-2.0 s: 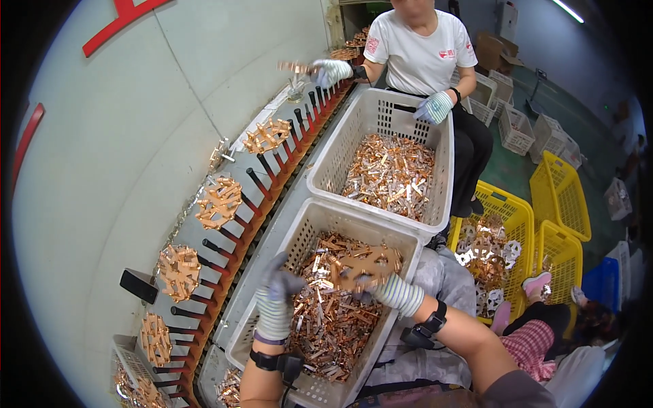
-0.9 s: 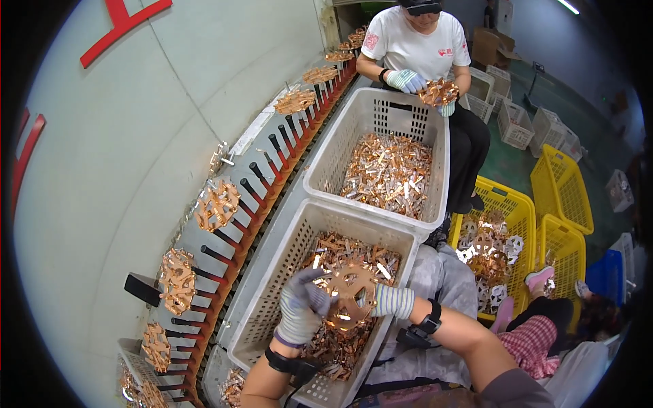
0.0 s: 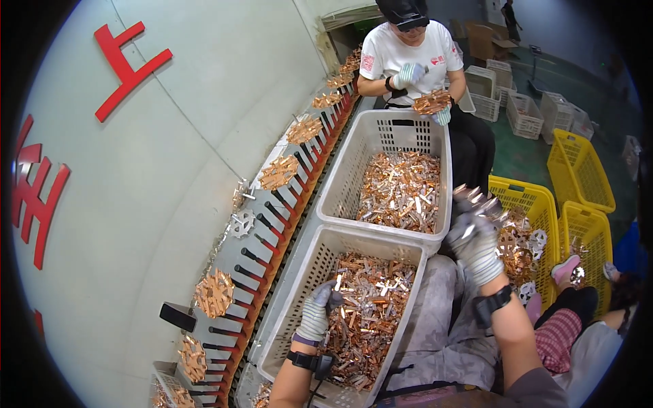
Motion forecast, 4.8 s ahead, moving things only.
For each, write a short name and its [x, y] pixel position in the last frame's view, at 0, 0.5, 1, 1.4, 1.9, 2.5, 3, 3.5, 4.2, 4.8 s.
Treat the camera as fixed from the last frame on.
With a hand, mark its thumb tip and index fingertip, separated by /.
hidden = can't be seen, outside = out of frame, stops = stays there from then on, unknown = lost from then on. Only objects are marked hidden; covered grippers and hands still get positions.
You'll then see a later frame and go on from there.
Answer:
round copper-coloured disc holder with clips: [279, 171] [275, 191] hidden hidden hidden [423, 254] [448, 245] [437, 243] [444, 242] [464, 239]
left hand: [328, 287]/[337, 283] [287, 218]/[274, 200] [286, 199]/[282, 192] [424, 274]/[412, 261] [365, 250]/[355, 239] [360, 264]/[366, 252] [411, 273]/[410, 266] [389, 276]/[387, 255] [409, 266]/[394, 251] [381, 260]/[369, 249]
right hand: [469, 218]/[463, 214] [404, 286]/[394, 272] [411, 288]/[404, 275] [396, 285]/[396, 282] [397, 273]/[397, 278] [389, 290]/[387, 286] [393, 290]/[392, 291] [390, 288]/[386, 280] [396, 289]/[391, 282] [396, 285]/[395, 291]

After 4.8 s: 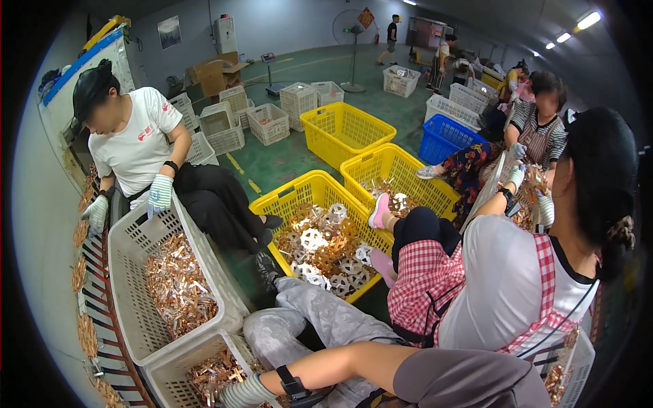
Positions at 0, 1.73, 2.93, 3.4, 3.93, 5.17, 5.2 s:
round copper-coloured disc holder with clips: [212, 382] [220, 393] outside [242, 394] hidden hidden hidden
right hand: outside outside outside [242, 399]/[223, 387] [247, 373]/[233, 364] outside outside

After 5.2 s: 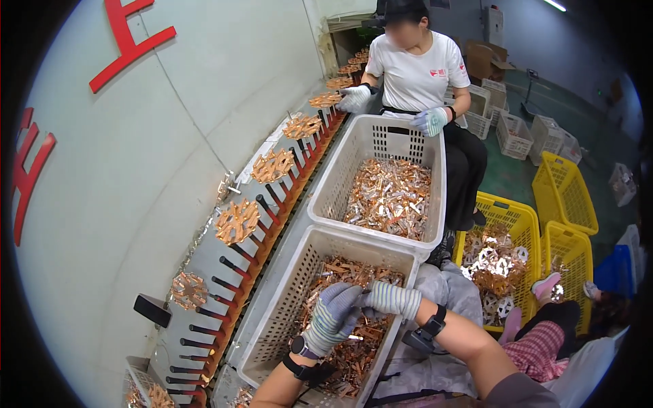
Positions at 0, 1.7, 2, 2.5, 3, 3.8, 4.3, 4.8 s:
round copper-coloured disc holder with clips: [363, 304] [346, 288] [353, 300] [358, 287] [354, 294] [356, 286] [360, 291] [355, 299]
left hand: [359, 307]/[358, 292] [331, 285]/[326, 267] [358, 311]/[355, 291] [347, 308]/[339, 278] [360, 321]/[353, 285] [357, 306]/[355, 285] [364, 311]/[348, 279] [328, 293]/[332, 278]
right hand: [354, 302]/[356, 307] [355, 303]/[353, 304] [349, 317]/[351, 315] [350, 306]/[350, 312] [354, 312]/[351, 309] [353, 312]/[349, 307] [353, 309]/[344, 301] [353, 317]/[343, 308]

